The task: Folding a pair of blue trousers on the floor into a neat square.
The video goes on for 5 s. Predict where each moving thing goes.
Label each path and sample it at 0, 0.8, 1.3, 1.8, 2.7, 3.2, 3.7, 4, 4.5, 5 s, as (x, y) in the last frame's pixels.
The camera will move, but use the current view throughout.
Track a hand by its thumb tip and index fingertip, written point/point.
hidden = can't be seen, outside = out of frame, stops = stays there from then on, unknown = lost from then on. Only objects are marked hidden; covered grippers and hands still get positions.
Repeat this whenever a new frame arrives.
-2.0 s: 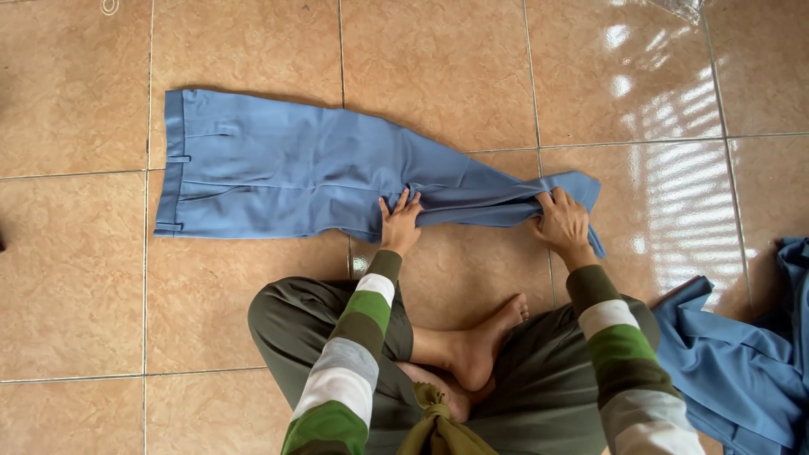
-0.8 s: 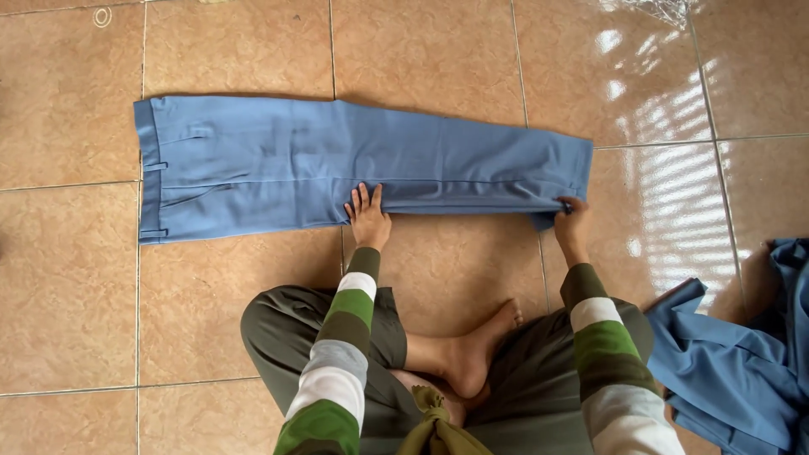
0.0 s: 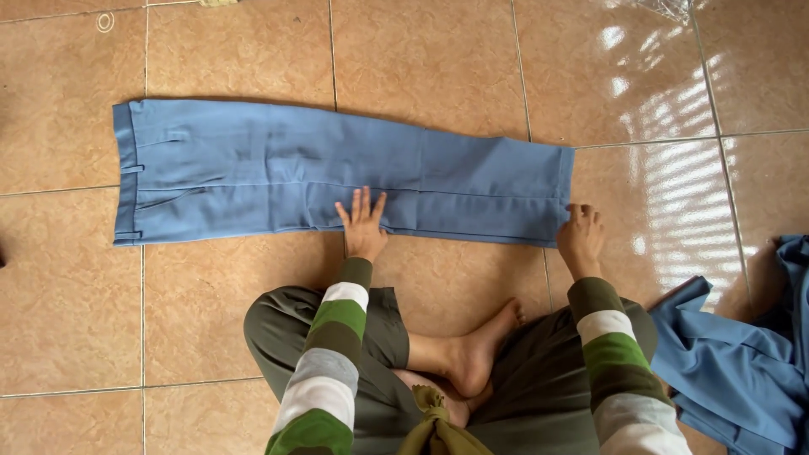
blue trousers: (339, 174) (344, 181) (342, 177) (342, 177) (342, 177) (343, 187) (350, 184) (371, 183) (342, 181) (344, 180)
left hand: (380, 228)/(384, 192) (416, 211)/(407, 200) (412, 214)/(380, 176) (396, 201)/(376, 176) (390, 201)/(372, 174) (396, 205)/(380, 175) (435, 222)/(426, 189) (450, 240)/(442, 206) (451, 240)/(448, 215) (437, 224)/(438, 212)
right hand: (570, 224)/(568, 211) (507, 229)/(508, 207) (417, 202)/(420, 177) (532, 171)/(560, 160) (560, 166)/(579, 161) (562, 197)/(574, 196) (565, 197)/(575, 186) (586, 189)/(595, 178) (501, 182)/(512, 166) (485, 192)/(492, 177)

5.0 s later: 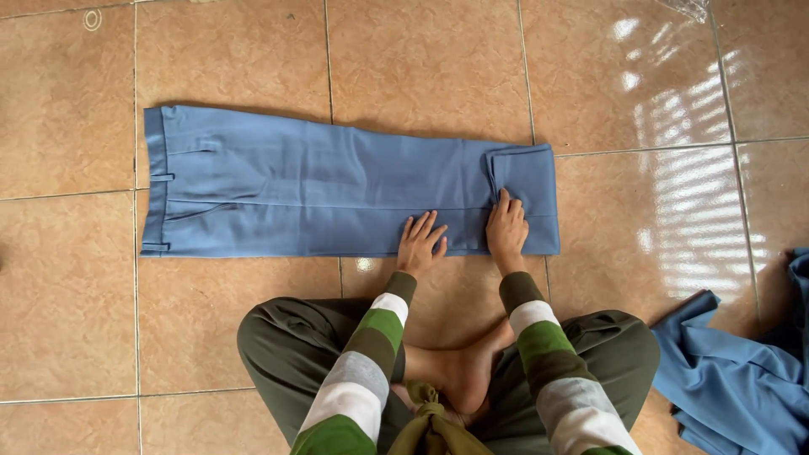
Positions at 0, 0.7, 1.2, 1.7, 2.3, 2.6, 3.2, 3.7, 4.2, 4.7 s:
blue trousers: (348, 192) (400, 188) (375, 186) (351, 182) (355, 186) (355, 186) (355, 186) (355, 186) (355, 186) (359, 192)
left hand: (445, 237)/(446, 225) (393, 217)/(386, 187) (385, 220)/(369, 186) (382, 224)/(364, 182) (365, 211)/(368, 189) (362, 210)/(369, 188) (362, 210)/(369, 188) (364, 211)/(371, 189) (369, 223)/(370, 189) (368, 229)/(372, 194)
right hand: (496, 205)/(504, 189) (557, 194)/(563, 178) (439, 189)/(449, 173) (363, 203)/(369, 184) (389, 206)/(390, 188) (428, 204)/(436, 179) (381, 213)/(381, 185) (496, 165)/(511, 142) (456, 204)/(467, 180) (498, 200)/(514, 190)

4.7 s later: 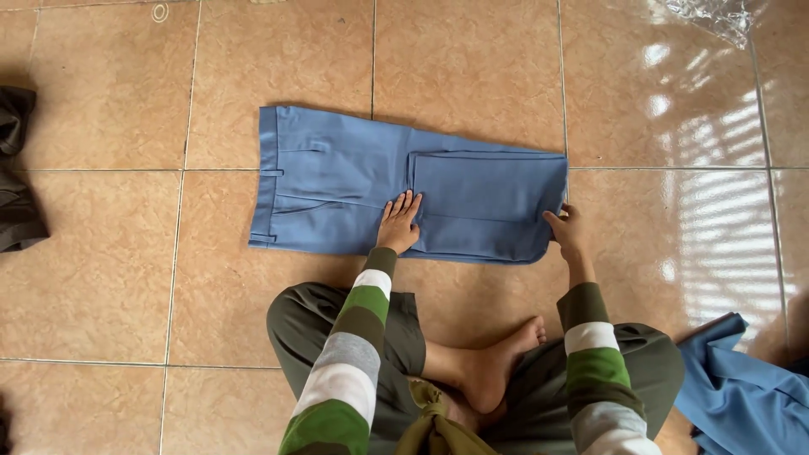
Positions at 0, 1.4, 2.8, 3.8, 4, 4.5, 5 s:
blue trousers: (407, 191) (495, 197) (468, 187) (458, 189) (458, 189) (458, 189) (474, 185)
left hand: (413, 227)/(420, 194) (435, 218)/(418, 196) (406, 187)/(406, 183) (445, 211)/(424, 182) (445, 212)/(426, 183) (445, 212)/(428, 183) (462, 213)/(440, 166)
right hand: (543, 211)/(559, 204) (596, 226)/(609, 206) (405, 203)/(412, 179) (521, 190)/(540, 171) (518, 184)/(544, 163) (469, 181)/(469, 157) (519, 180)/(551, 153)

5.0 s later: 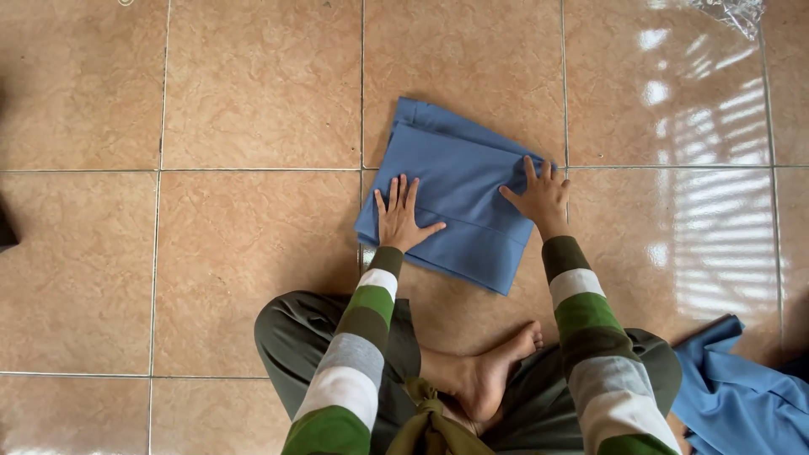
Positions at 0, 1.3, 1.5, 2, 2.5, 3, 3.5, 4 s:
blue trousers: (453, 196) (458, 194) (458, 194) (458, 194) (458, 194) (459, 226) (527, 224) (513, 198)
left hand: (443, 225)/(416, 178) (412, 216)/(387, 196) (432, 187)/(420, 162) (396, 176)/(372, 154) (427, 176)/(404, 150) (423, 212)/(396, 188) (495, 231)/(476, 214) (424, 220)/(420, 206)
right hand: (498, 188)/(528, 158) (502, 212)/(527, 189) (456, 197)/(473, 169) (508, 181)/(535, 161) (463, 171)/(481, 148) (494, 234)/(536, 228) (554, 221)/(569, 196) (455, 202)/(463, 176)

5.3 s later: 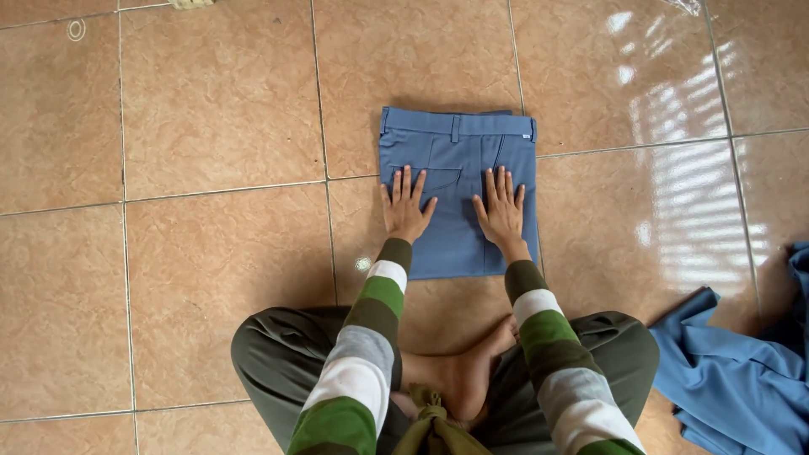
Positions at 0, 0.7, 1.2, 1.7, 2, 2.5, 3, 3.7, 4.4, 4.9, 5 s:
blue trousers: (456, 192) (461, 204) (462, 199) (376, 184) (262, 223) (170, 318) (170, 432) (169, 451) stops
left hand: (436, 199)/(422, 171) (423, 196)/(400, 199) (416, 182)/(400, 185) (315, 184)/(312, 183) (190, 244)/(194, 243) (100, 377)/(100, 375) outside outside outside outside outside
right hand: (474, 195)/(490, 168) (490, 195)/(517, 194) (498, 188)/(518, 176) (409, 172)/(432, 152) (282, 205)/(306, 177) (159, 308)/(185, 265) (161, 404)/(164, 372) outside/(164, 441) outside/(152, 443) (184, 435)/(164, 402) (182, 429)/(167, 394)

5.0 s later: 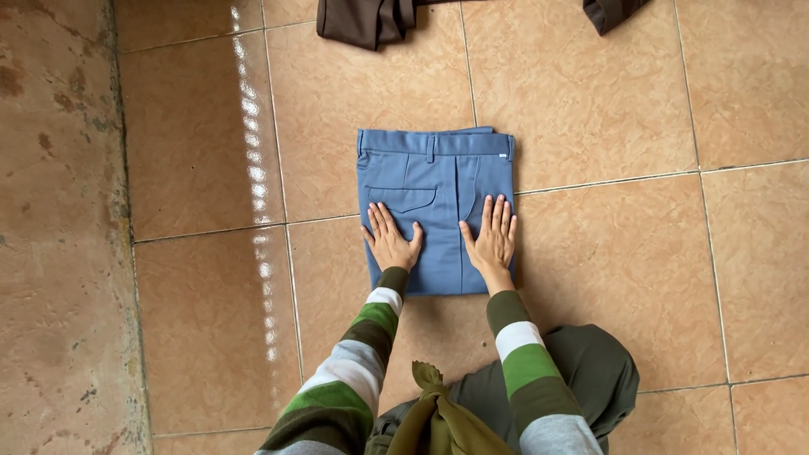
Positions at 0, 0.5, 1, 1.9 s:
left hand: (418, 225)/(381, 202) (413, 223)/(387, 198) (564, 221)/(551, 184) (752, 434)/(772, 399)
right hand: (462, 223)/(488, 198) (492, 220)/(517, 198) (614, 234)/(651, 212) outside

